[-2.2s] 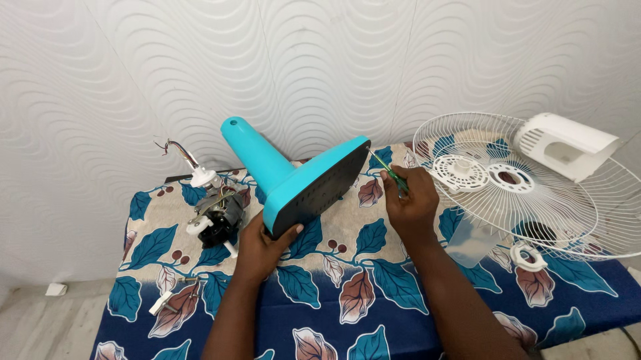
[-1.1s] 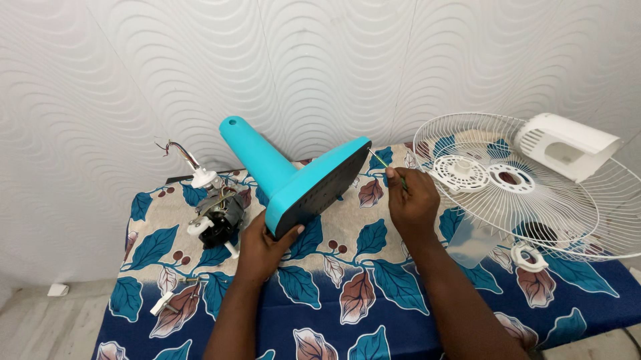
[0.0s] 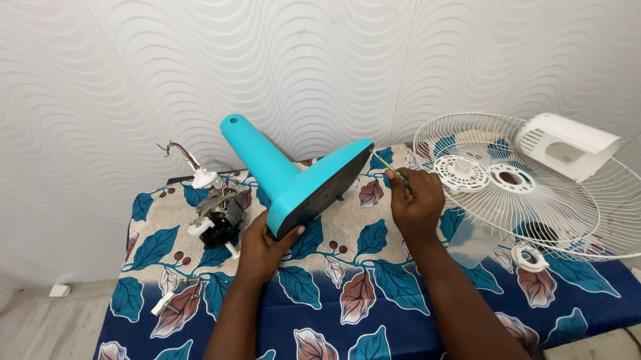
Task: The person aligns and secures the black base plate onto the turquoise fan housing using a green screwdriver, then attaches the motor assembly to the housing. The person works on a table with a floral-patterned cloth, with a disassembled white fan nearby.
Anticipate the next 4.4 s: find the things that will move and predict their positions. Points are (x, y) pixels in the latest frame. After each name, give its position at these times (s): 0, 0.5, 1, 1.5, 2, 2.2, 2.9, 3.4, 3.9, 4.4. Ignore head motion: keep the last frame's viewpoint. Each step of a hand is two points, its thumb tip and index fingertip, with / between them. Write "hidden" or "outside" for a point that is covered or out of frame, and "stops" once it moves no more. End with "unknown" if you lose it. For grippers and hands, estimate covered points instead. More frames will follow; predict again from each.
turquoise fan housing with black base plate: (303, 182) (302, 182) (308, 184) (318, 188) (322, 189) stops
small silver screw: hidden hidden hidden hidden hidden hidden (266, 224) (271, 191) (272, 184) (271, 182)
left hand: (302, 230)/(291, 210) (300, 229)/(288, 211) (300, 230)/(288, 209) (301, 227)/(288, 210) (245, 206)/(266, 197) (258, 238)/(261, 231) (268, 225)/(262, 222) (277, 192)/(268, 188) (276, 186)/(266, 186) (276, 182)/(268, 184)
right hand: (388, 172)/(396, 176) (384, 175)/(394, 172) (377, 176)/(388, 185) (364, 184)/(381, 186) stops

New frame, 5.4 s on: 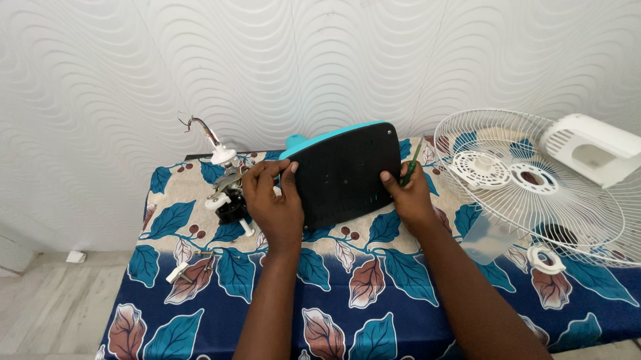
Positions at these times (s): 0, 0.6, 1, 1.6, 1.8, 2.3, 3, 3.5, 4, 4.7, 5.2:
turquoise fan housing with black base plate: (340, 174) (339, 174) (340, 175) (302, 149) (301, 153) (303, 155) (315, 154) stops
green screwdriver: (413, 164) (415, 166) (417, 165) (370, 174) (357, 181) (351, 188) (356, 184) (349, 179) (348, 181) (342, 180) (334, 178)
small silver screw: (290, 163) (292, 163) (296, 163) (310, 166) (308, 168) (310, 175) (305, 167) (310, 170) stops
left hand: (294, 166)/(288, 163) (313, 183)/(287, 168) (324, 195)/(300, 173) (310, 185)/(278, 162) (312, 187)/(278, 172) (316, 191)/(283, 181) (320, 191)/(289, 179) (323, 193)/(290, 179) stops
right hand: (383, 172)/(400, 174) (384, 171)/(402, 173) (383, 172)/(404, 173) (375, 180)/(376, 181) (359, 188)/(366, 185) (351, 195)/(357, 189) (356, 190)/(365, 185) (347, 190)/(359, 176) (345, 192)/(357, 180) (341, 183)/(359, 183) (340, 180)/(355, 188)

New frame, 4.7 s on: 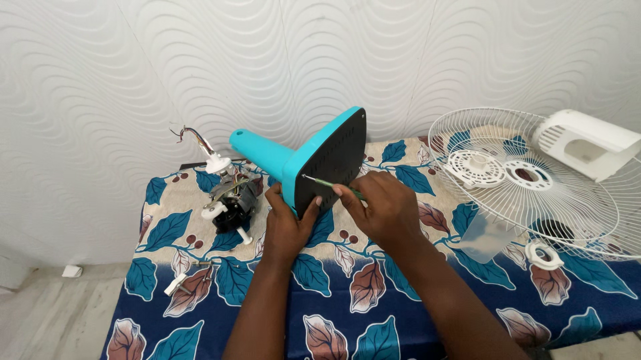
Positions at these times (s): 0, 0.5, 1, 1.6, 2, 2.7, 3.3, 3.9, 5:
right hand: (334, 189)/(352, 188) (333, 186)/(348, 194) (328, 190)/(347, 206) (332, 184)/(349, 201) (329, 195)/(345, 190) (329, 193)/(346, 197) (327, 196)/(345, 201) (325, 200)/(341, 197) (332, 195)/(338, 189)

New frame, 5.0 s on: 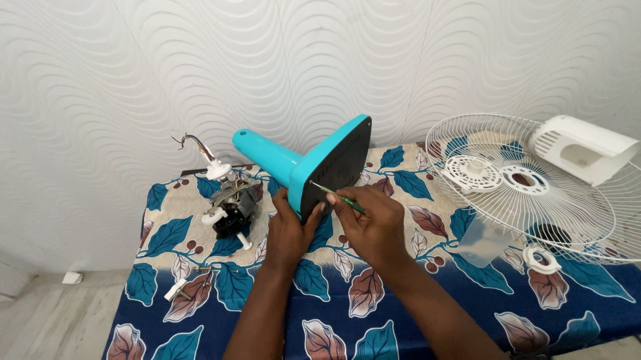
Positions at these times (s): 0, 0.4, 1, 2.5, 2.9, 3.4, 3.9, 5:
turquoise fan housing with black base plate: (314, 165) (314, 166) (317, 168) (361, 171) (371, 166) (375, 162) (377, 162) (382, 162)
green screwdriver: (340, 197) (332, 193) (346, 191) (373, 202) (350, 199) (370, 190) (372, 181) (376, 182)
small silver screw: (311, 182) (306, 181) (329, 176) hidden hidden hidden hidden hidden
left hand: (322, 206)/(287, 186) (323, 207)/(285, 188) (338, 223)/(308, 193) (313, 211)/(291, 187) (314, 212)/(298, 185) (315, 213)/(302, 189) (321, 215)/(307, 193) (319, 212)/(303, 195)
right hand: (331, 199)/(337, 194) (329, 195)/(337, 204) (333, 206)/(344, 185) (371, 191)/(381, 191) (338, 203)/(347, 227) (348, 189)/(353, 197) (350, 175)/(360, 175) (354, 179)/(363, 177)

